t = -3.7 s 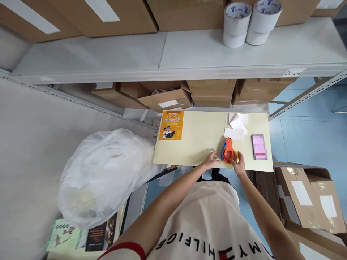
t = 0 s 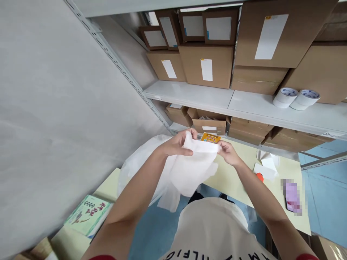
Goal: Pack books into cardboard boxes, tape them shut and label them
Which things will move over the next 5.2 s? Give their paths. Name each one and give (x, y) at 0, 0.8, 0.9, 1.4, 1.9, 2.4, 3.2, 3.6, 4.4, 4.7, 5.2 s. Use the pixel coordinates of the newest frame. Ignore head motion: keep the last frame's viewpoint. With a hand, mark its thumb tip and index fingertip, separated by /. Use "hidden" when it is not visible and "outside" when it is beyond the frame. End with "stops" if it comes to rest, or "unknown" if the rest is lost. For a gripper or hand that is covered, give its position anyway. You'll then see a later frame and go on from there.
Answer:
orange book: (210, 139) (210, 139) (210, 139) (210, 139) (210, 139) (210, 139) (208, 146) (209, 147) (231, 151) (236, 154) (234, 162)
white foam wrapping sheet: (194, 165) (219, 165) (218, 166) (217, 172) (211, 165) (207, 172) (203, 176) (203, 176) (208, 172) (212, 179) (213, 170)
left hand: (194, 155)/(193, 140) (196, 144)/(196, 141) (200, 143)/(200, 140) (217, 155)/(217, 156) (192, 144)/(195, 144) (203, 164)/(205, 166) (196, 151)/(197, 153) (197, 152)/(198, 149) (203, 154)/(199, 142) (208, 174)/(210, 163) (214, 162)/(212, 155)
right hand: (216, 150)/(216, 150) (244, 152)/(248, 159) (242, 152)/(247, 160) (242, 152)/(248, 161) (237, 161)/(238, 163) (231, 169)/(232, 165) (215, 160)/(217, 156) (211, 154)/(213, 152) (237, 162)/(239, 160) (244, 165)/(245, 163) (242, 171)/(245, 169)

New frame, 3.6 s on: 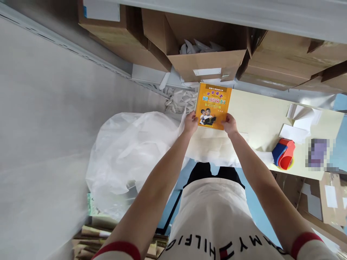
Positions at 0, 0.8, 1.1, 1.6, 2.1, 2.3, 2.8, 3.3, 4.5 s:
orange book: (213, 107) (278, 137) (287, 143) (274, 146) (252, 145) (252, 145) (252, 146) (251, 145) (247, 148)
white foam wrapping sheet: (210, 146) (223, 150) (223, 147) (225, 140) (219, 139) (217, 138) (216, 139) hidden (235, 139)
left hand: (197, 117)/(197, 113) (210, 127)/(200, 109) (219, 145)/(219, 131) (228, 133)/(221, 121) (232, 146)/(230, 138) (231, 148)/(230, 139) (231, 158)/(235, 145) (234, 158)/(235, 145) (229, 142)/(228, 137)
right hand: (220, 119)/(222, 115) (280, 149)/(280, 143) (293, 156)/(293, 149) (280, 154)/(283, 149) (258, 159)/(260, 153) (255, 161)/(264, 156) (254, 165)/(264, 162) unknown

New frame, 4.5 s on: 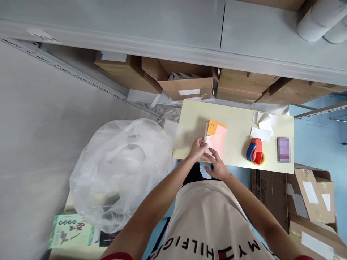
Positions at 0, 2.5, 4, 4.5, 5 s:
orange book: (215, 140) (204, 133) (194, 115) (193, 114) (197, 120)
white foam wrapping sheet: (214, 142) (203, 137) (194, 118) (193, 117) (198, 123)
left hand: (207, 143)/(206, 140) (195, 136)/(198, 132) (185, 122)/(182, 119) (187, 122)/(182, 118) (184, 178)/(184, 168)
right hand: (206, 165)/(203, 154) (201, 153)/(204, 139) (200, 133)/(202, 125) unknown

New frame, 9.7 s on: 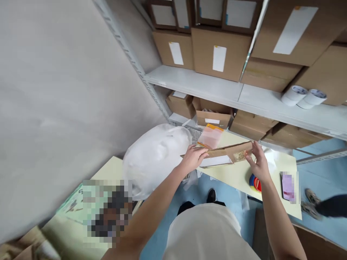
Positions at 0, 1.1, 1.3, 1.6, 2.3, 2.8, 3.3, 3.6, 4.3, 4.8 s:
red and blue tape dispenser: (255, 183) (255, 183) (255, 183) (255, 183) (255, 183) (255, 183) (255, 183) (255, 183) (258, 176) (269, 172)
small cardboard box with white label: (223, 155) (231, 152) (234, 152) (234, 151) (234, 154) (232, 153) (237, 154) (233, 160) stops
left hand: (206, 153)/(209, 154) (215, 144)/(214, 139) (216, 145)/(218, 143) (220, 147)/(220, 142) (219, 151)/(219, 146) (220, 152)/(220, 138) (230, 162)/(231, 146) (228, 168)/(230, 150) (229, 156)/(234, 151) (231, 166)/(235, 155)
right hand: (246, 156)/(253, 142) (248, 160)/(258, 156) (247, 158)/(252, 149) (246, 157)/(247, 154) (247, 163)/(250, 158) (244, 161)/(247, 153) (247, 160)/(249, 152) (244, 167)/(247, 159) (254, 177)/(259, 174) (271, 177)/(273, 170)

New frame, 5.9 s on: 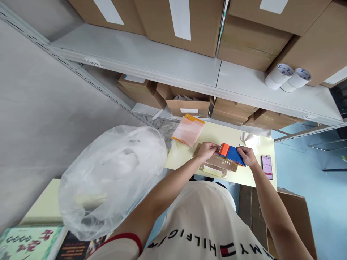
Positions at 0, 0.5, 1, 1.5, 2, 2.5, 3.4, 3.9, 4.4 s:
red and blue tape dispenser: (232, 154) (235, 157) (235, 157) (254, 161) (248, 157) (247, 156) (249, 168) (250, 173) (250, 173)
small cardboard box with white label: (216, 162) (216, 162) (217, 160) (221, 157) (216, 154) (216, 155) (216, 155) (219, 154) (214, 154)
left hand: (220, 146)/(220, 148) (201, 148)/(201, 150) (215, 156)/(208, 141) (208, 164)/(215, 144) (233, 169)/(234, 149) (232, 169)/(233, 161) (200, 153)/(194, 144) (202, 144)/(203, 141) unknown
right hand: (237, 147)/(234, 152) (238, 151)/(238, 155) (239, 152)/(237, 156) (253, 156)/(252, 159) (248, 155)/(245, 158) (243, 156)/(246, 161) (242, 171)/(244, 166) (235, 155)/(235, 151) (233, 160)/(231, 156)

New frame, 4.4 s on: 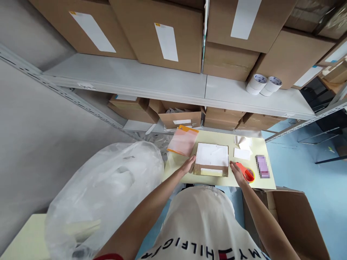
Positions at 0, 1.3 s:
small cardboard box with white label: (211, 160) (220, 165)
right hand: (230, 163)/(228, 160) (227, 176)/(235, 159)

